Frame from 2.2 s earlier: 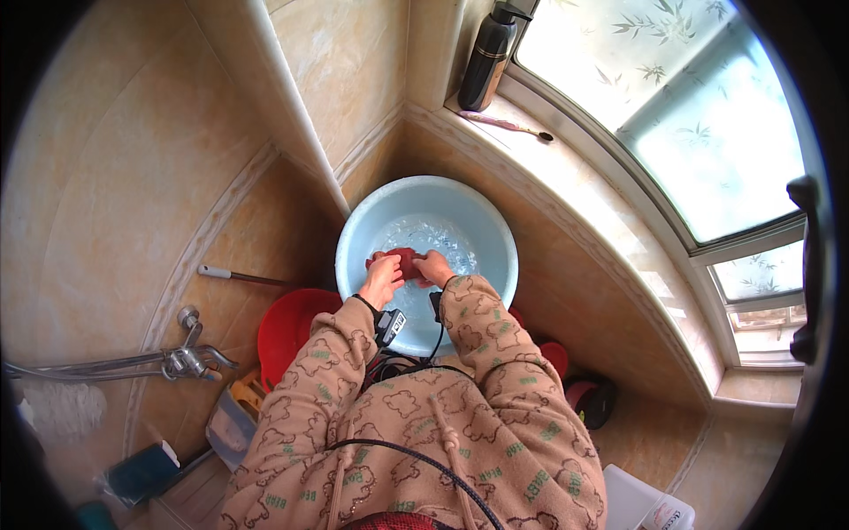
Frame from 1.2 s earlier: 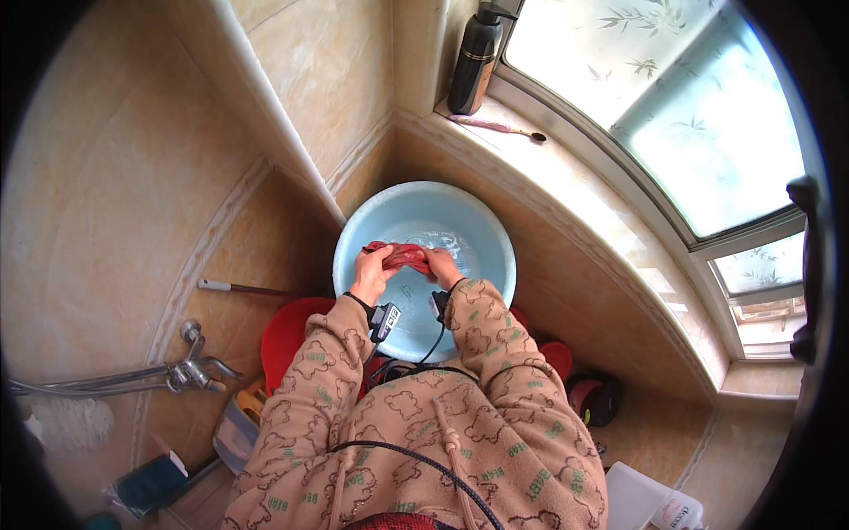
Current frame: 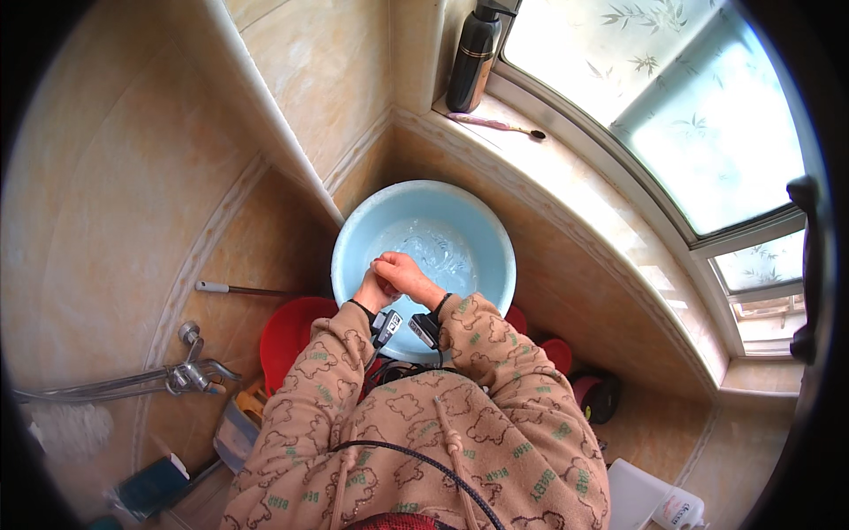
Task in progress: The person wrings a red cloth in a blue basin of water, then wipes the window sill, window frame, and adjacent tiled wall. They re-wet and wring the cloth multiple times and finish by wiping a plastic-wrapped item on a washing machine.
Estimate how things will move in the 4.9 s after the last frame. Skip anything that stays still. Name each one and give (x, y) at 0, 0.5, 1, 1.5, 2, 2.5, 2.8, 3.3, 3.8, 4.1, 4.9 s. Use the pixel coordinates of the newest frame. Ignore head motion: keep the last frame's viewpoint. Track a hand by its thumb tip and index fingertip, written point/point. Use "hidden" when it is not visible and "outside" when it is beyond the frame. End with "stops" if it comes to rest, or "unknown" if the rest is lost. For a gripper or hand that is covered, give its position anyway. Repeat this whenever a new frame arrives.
red cloth: (385, 280) (413, 270) (386, 278) (393, 287) (412, 274) (379, 281) (381, 280) (404, 262) (397, 272) (412, 232) (403, 278)
left hand: (389, 260)/(391, 265) (382, 264)/(388, 270) (376, 257)/(392, 263) (390, 256)/(394, 265) (382, 264)/(384, 268) (379, 261)/(392, 266) (382, 258)/(390, 263) (376, 262)/(373, 261) (370, 263)/(373, 259) (369, 260)/(372, 257) (386, 265)/(382, 254)
right hand: (374, 264)/(375, 274) (439, 246)/(454, 245) (375, 263)/(375, 267) (378, 253)/(385, 255) (437, 256)/(455, 255) (368, 278)/(371, 281) (375, 254)/(377, 266) (429, 246)/(447, 247) (411, 260)/(417, 255) (419, 225)/(413, 212) (401, 292)/(399, 289)

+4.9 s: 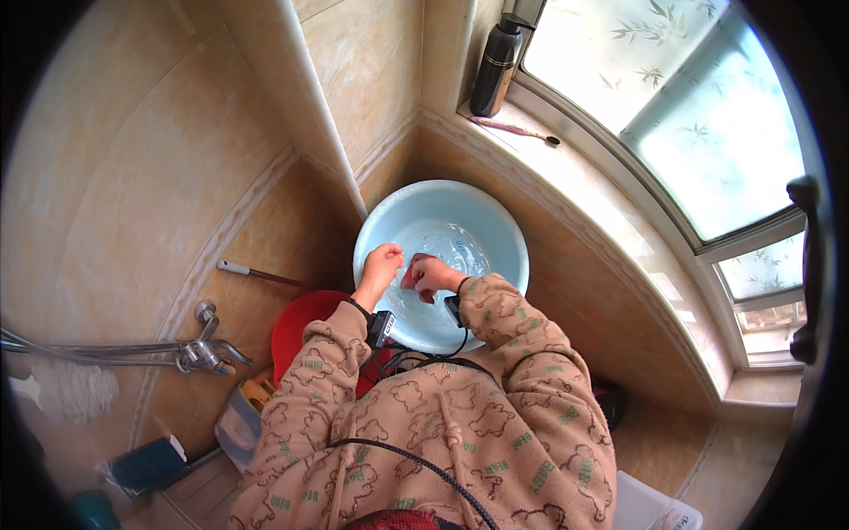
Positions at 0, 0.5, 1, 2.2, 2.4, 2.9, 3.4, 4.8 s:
red cloth: (419, 274) (432, 252) (428, 252) (429, 274) (425, 274) (418, 277) (448, 265) (434, 268)
left hand: (404, 259)/(401, 248) (438, 259)/(442, 229) (436, 243)/(434, 235) (431, 240)/(443, 248) (434, 246)/(440, 244) (422, 257)/(427, 248) (416, 286)/(441, 252) (433, 288)/(428, 280)
right hand: (416, 287)/(415, 284) (432, 247)/(430, 244) (454, 261)/(439, 279) (443, 265)/(427, 269) (427, 273)/(418, 279) (415, 282)/(419, 285) (452, 261)/(439, 267) (436, 268)/(442, 267)

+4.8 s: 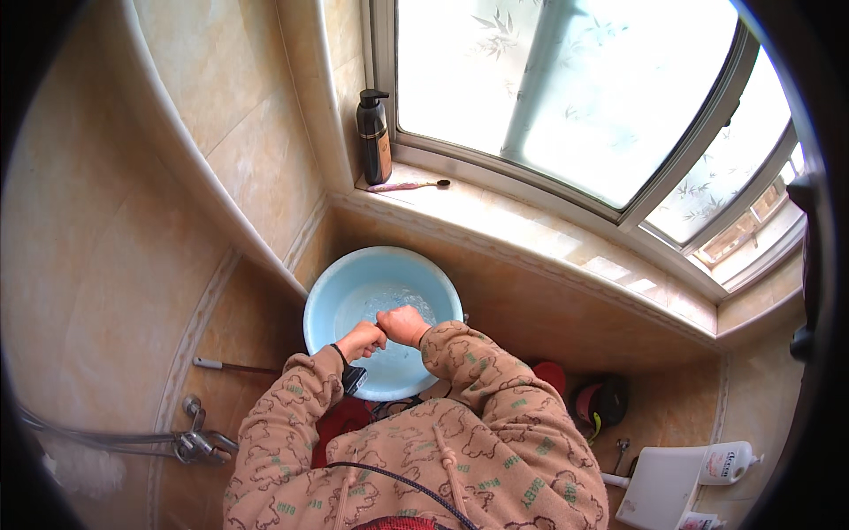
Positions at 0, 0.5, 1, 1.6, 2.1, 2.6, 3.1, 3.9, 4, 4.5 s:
red cloth: (379, 327) (373, 326) (366, 338) (370, 327) (372, 326) (374, 328) (378, 331) (373, 319) (373, 319) (405, 309)
left hand: (384, 344)/(376, 339) (365, 331)/(377, 318) (365, 323)/(368, 315) (365, 322)/(362, 323) (376, 329)/(372, 332) (379, 344)/(374, 337) (384, 348)/(375, 341) (376, 304)/(379, 311) (375, 304)/(378, 310) (391, 304)/(392, 293)
right hand: (382, 327)/(388, 325) (366, 338)/(374, 339) (349, 340)/(363, 347) (369, 341)/(375, 341) (376, 329)/(378, 326) (372, 327)/(380, 321) (380, 330)/(385, 324) (377, 334)/(379, 331) (374, 336)/(377, 332) (411, 319)/(409, 317)

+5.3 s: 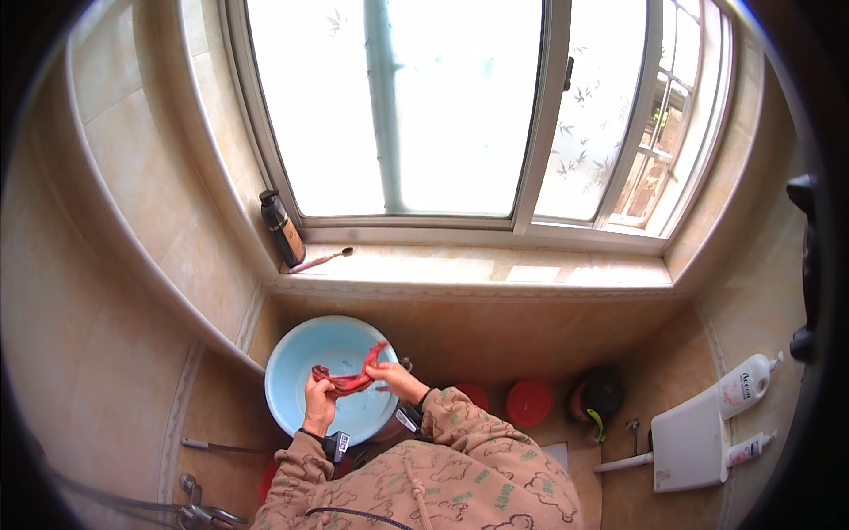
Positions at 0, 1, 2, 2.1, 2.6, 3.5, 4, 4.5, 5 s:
red cloth: (349, 380) (352, 389) (349, 386) (345, 387) (357, 403) (382, 384) (371, 398) (517, 336) (464, 273)
left hand: (333, 384)/(328, 369) (350, 383)/(360, 385) (329, 375)/(334, 374) (326, 374)/(335, 375) (346, 379)/(360, 373) (375, 400)/(382, 392) (370, 378)/(375, 363) (369, 406)/(373, 395) (379, 396)/(382, 391)
right hand: (366, 367)/(362, 372) (358, 371)/(354, 372) (359, 378)/(355, 378) (362, 375)/(358, 379) (353, 390)/(348, 385) (365, 391)/(354, 381) (354, 406)/(347, 393) (501, 319)/(503, 313) (449, 274)/(454, 260)

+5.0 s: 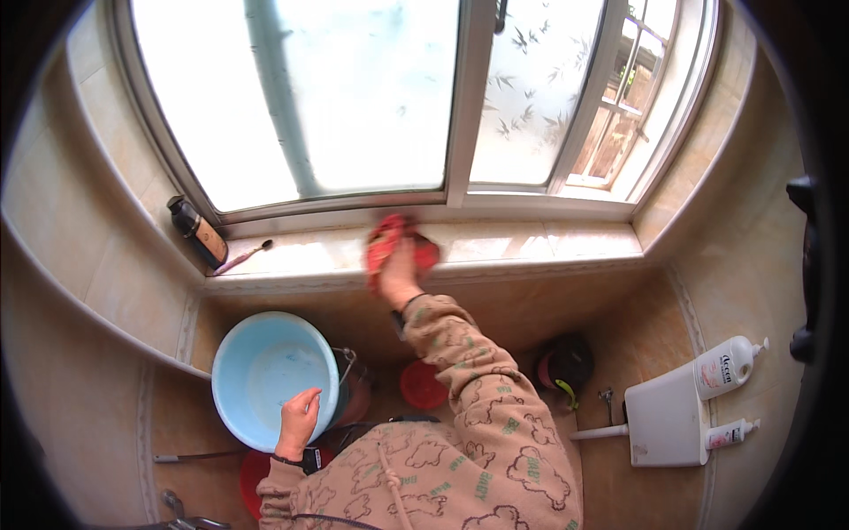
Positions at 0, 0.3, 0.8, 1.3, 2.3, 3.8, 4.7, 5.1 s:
red cloth: (399, 252) (363, 261) (496, 247) (487, 245) (576, 248) (430, 246) (307, 253) (421, 246)
left hand: (317, 397)/(320, 391) (355, 372)/(357, 366) (346, 370)/(349, 365) (362, 307)/(369, 299) (434, 255)/(438, 249) (457, 257)/(461, 241) (325, 252)/(312, 242) (436, 256)/(430, 242)
right hand: (382, 255)/(387, 238) (347, 281)/(346, 262) (489, 244)/(490, 235) (481, 241)/(484, 233) (575, 243)/(580, 232) (446, 246)/(440, 234) (522, 250)/(516, 247) (522, 251)/(516, 248)

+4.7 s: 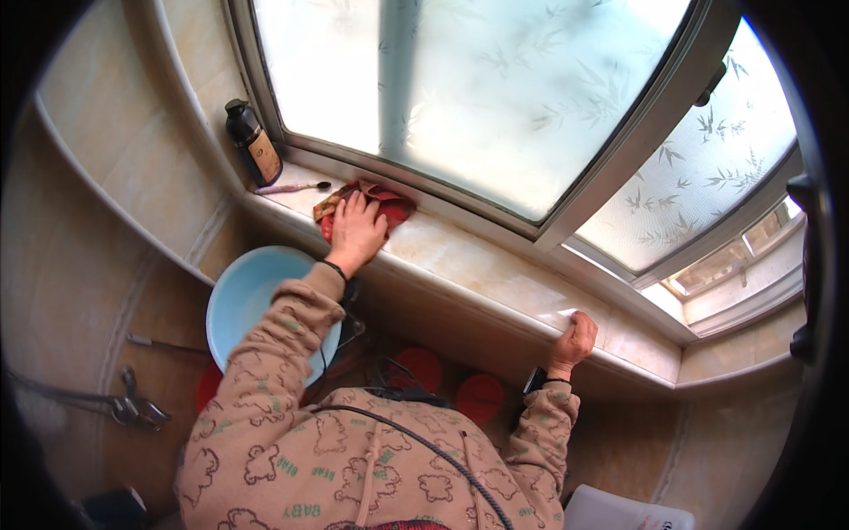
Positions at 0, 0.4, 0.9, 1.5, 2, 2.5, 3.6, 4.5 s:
red cloth: (365, 211) (484, 264) (371, 223) (315, 194) (370, 224) (465, 280) (576, 179) (602, 179)
left hand: (384, 219)/(375, 201) (494, 284)/(495, 266) (391, 239)/(385, 216) (330, 203)/(322, 185) (386, 239)/(385, 229) (477, 284)/(477, 280) (577, 191)/(593, 193) (594, 183)/(617, 175)

